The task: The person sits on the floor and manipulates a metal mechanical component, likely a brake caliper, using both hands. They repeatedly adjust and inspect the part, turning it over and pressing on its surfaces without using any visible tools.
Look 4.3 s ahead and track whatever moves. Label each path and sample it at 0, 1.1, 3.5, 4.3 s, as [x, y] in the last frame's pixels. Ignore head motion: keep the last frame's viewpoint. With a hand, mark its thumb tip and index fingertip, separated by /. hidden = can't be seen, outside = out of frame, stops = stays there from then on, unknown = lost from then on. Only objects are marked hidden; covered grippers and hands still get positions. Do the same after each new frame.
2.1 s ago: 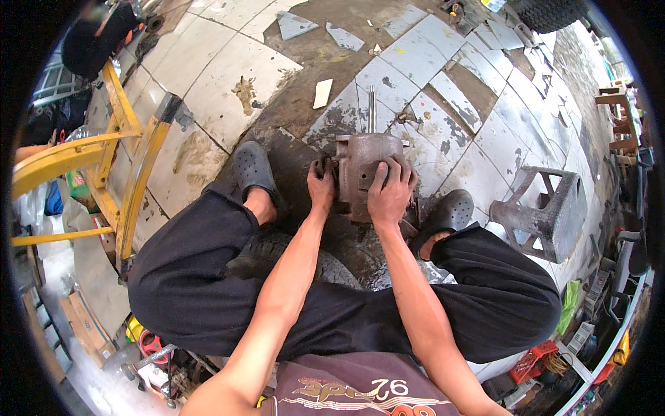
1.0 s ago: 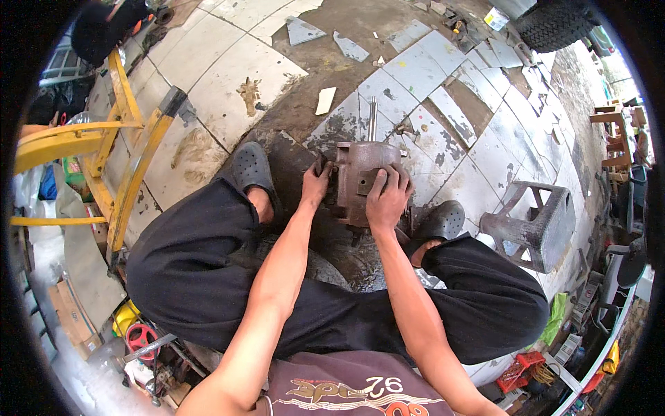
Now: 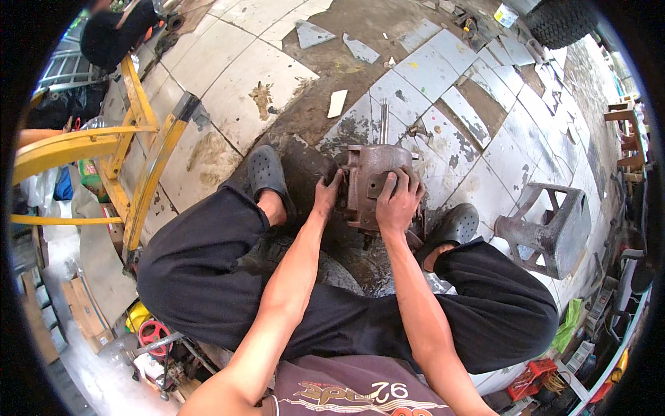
dark piece of sandpaper: [331, 175] [333, 162] [328, 164] [440, 183]
left hand: [342, 170]/[336, 172] [339, 161]/[336, 172] [347, 166]/[345, 166] [399, 171]/[395, 167]
right hand: [393, 176]/[397, 171] [389, 173]/[395, 168] [394, 171]/[400, 165] [461, 194]/[463, 190]

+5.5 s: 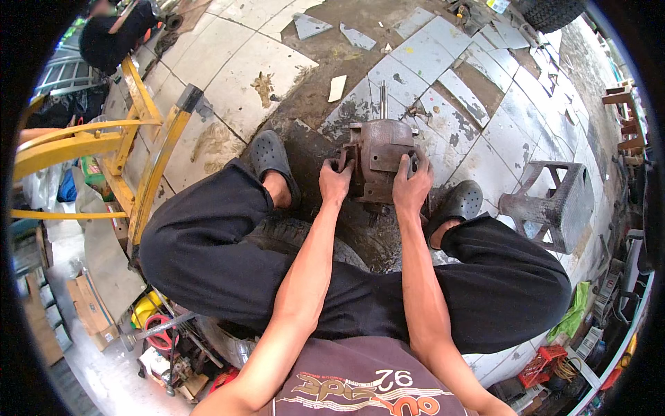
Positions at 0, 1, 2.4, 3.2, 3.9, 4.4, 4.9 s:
dark piece of sandpaper: [342, 159] [343, 152] [345, 144] [343, 141] [349, 152] [349, 154] [348, 160]
left hand: [352, 161]/[338, 161] [353, 155]/[346, 153] [358, 140]/[330, 135] [356, 145]/[331, 136] [358, 144]/[331, 139] [357, 147]/[320, 143] [357, 153]/[321, 151]

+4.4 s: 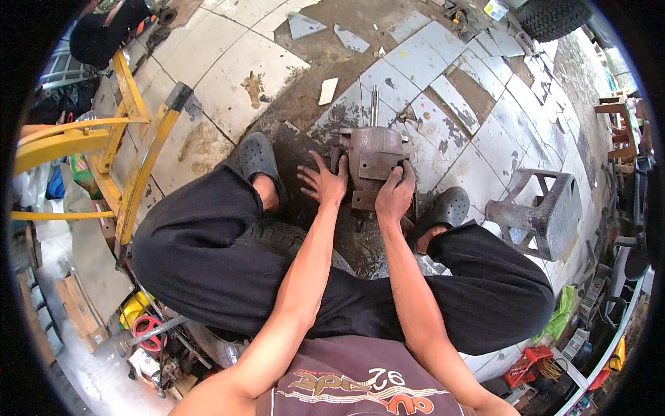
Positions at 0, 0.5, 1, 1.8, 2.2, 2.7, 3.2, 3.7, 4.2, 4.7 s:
left hand: [343, 152]/[307, 147] [344, 158]/[307, 155] [343, 156]/[307, 157] [344, 149]/[311, 146] [342, 148]/[309, 144] [342, 152]/[312, 149] [345, 164]/[320, 156] [342, 167]/[318, 160] [343, 180]/[328, 164] [338, 170]/[325, 152]

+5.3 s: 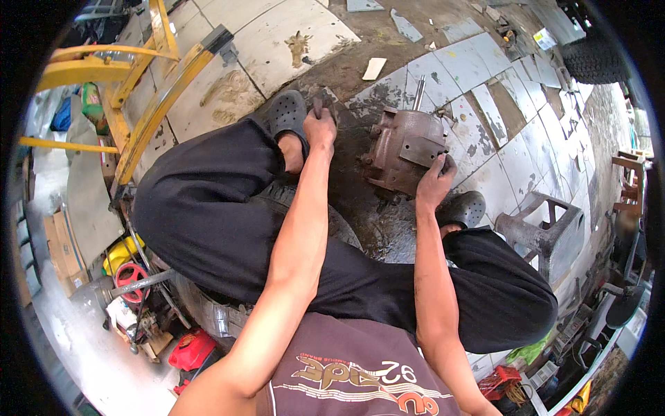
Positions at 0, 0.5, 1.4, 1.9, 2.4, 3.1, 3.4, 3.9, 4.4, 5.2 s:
dark piece of sandpaper: [318, 106] [454, 146] [455, 147] [392, 129] [387, 155] [382, 152] [384, 151] [379, 157] hidden hidden
left hand: [325, 107]/[324, 108] [454, 152]/[442, 151] [465, 154]/[449, 146] [386, 114]/[396, 117] [381, 146]/[396, 141] [387, 140]/[391, 144] [382, 138]/[388, 139] [406, 166]/[382, 148] [418, 174]/[382, 142] [424, 171]/[380, 140]
right hand: [442, 156]/[445, 155] [458, 155]/[453, 156] [463, 170]/[467, 160] [442, 154]/[441, 150] [408, 157]/[412, 147] [401, 159]/[411, 139] [406, 157]/[415, 139] [435, 160]/[441, 156] [430, 160]/[441, 156] [429, 158]/[443, 156]

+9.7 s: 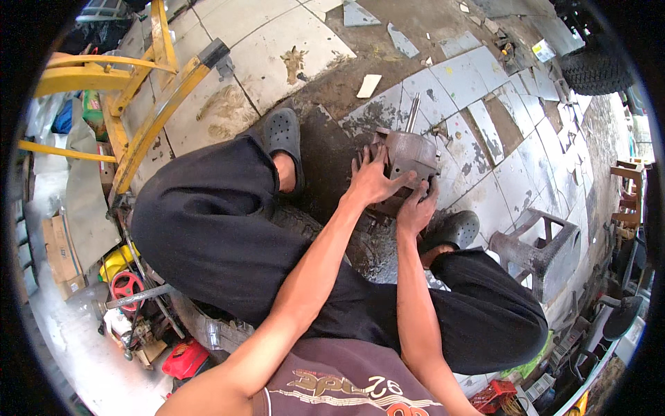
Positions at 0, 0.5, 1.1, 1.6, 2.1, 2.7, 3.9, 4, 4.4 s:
left hand: [415, 184]/[378, 148] [419, 184]/[379, 148] [416, 200]/[374, 157] [417, 198]/[375, 158] [414, 195]/[373, 156] [414, 194]/[371, 158] [419, 200]/[378, 163] [420, 195]/[376, 156] [421, 196]/[382, 154]

